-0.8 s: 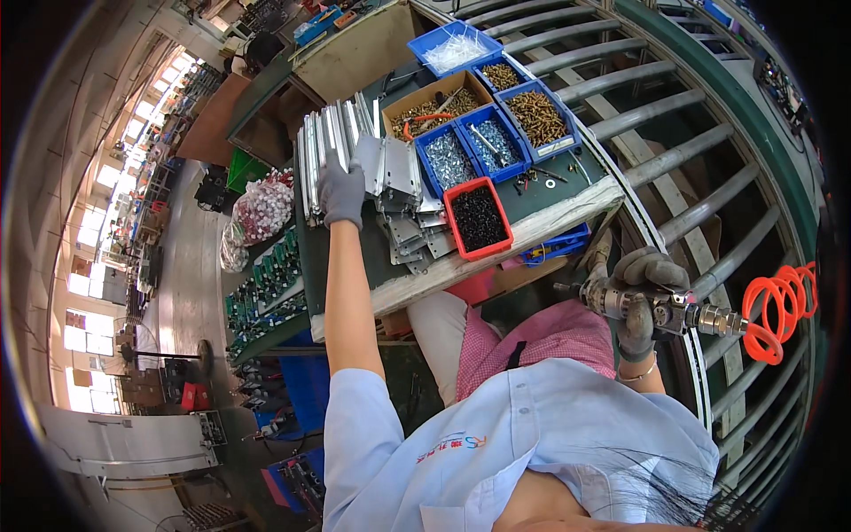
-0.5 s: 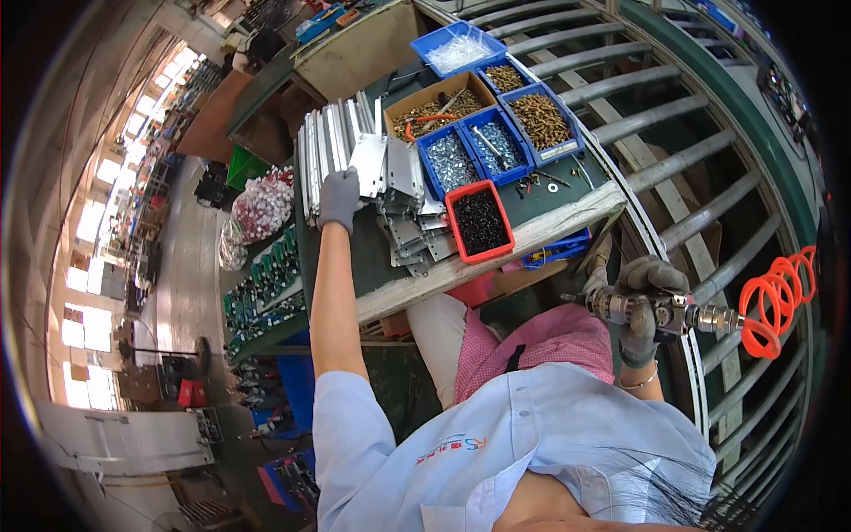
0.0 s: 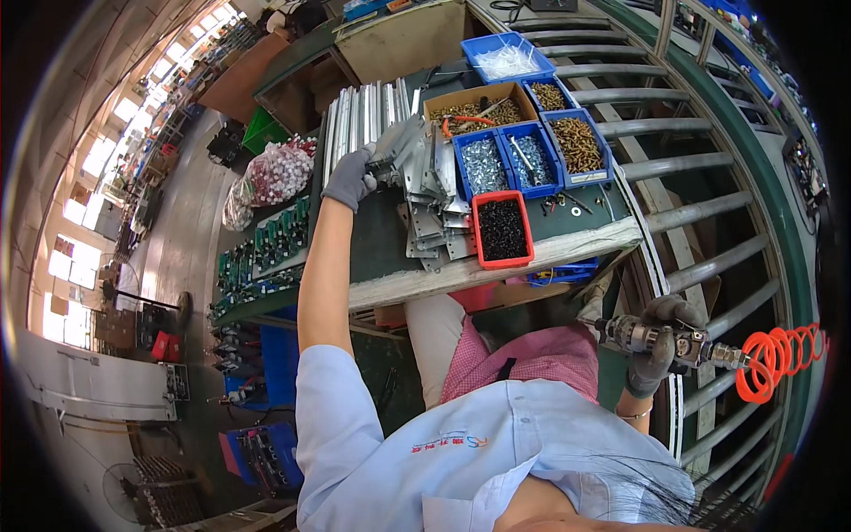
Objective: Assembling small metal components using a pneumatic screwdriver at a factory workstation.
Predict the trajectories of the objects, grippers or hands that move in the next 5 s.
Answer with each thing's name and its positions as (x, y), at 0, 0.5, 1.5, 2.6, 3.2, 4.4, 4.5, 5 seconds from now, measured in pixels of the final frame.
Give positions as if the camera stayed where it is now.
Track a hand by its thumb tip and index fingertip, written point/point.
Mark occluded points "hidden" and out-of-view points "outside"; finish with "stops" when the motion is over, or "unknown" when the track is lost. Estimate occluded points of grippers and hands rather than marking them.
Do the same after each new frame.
pneumatic screwdriver with orange coiled hose: (668, 342) (660, 334) (668, 358) (670, 358) (674, 367) (612, 215) (587, 158) (512, 115)
grey metal plates: (396, 144) (347, 225) (353, 235) stops
flat grey metal plate: hidden (413, 163) (424, 160) (380, 214) (393, 213) (382, 217) (373, 224) (367, 226)
left hand: (371, 144)/(380, 152) (342, 244)/(347, 244) (425, 148)/(402, 149) (371, 211)/(368, 206) (382, 205)/(370, 206) (398, 244)/(369, 218) (375, 244)/(364, 223) (385, 265)/(361, 250)
right hand: (663, 338)/(686, 307) (657, 328)/(676, 298) (660, 350)/(683, 322) (668, 352)/(689, 324) (673, 361)/(696, 334) (630, 186)/(620, 179) (592, 133)/(588, 134) (526, 91)/(508, 90)

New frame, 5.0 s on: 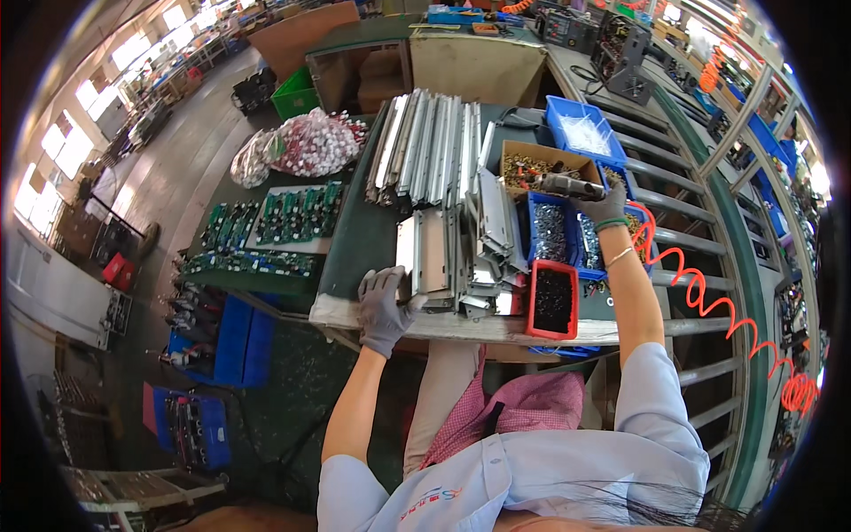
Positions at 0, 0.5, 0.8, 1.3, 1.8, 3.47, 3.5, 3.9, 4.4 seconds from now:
flat grey metal plate: (432, 250) (432, 250) (432, 250) (427, 241) (453, 228) stops
left hand: (434, 296)/(408, 269) (443, 300)/(415, 266) (408, 283)/(390, 262) (406, 282)/(385, 260) (427, 288)/(408, 259) (416, 280)/(405, 268) (415, 280)/(405, 269) (410, 281)/(401, 271) (409, 286)/(394, 272)
right hand: (613, 177)/(596, 168) (593, 177)/(584, 173) (439, 265)/(421, 257) (453, 240)/(445, 244) (485, 235)/(481, 229) (486, 238)/(491, 207) (486, 239)/(490, 207) (441, 339)/(438, 322) (440, 335)/(433, 321)

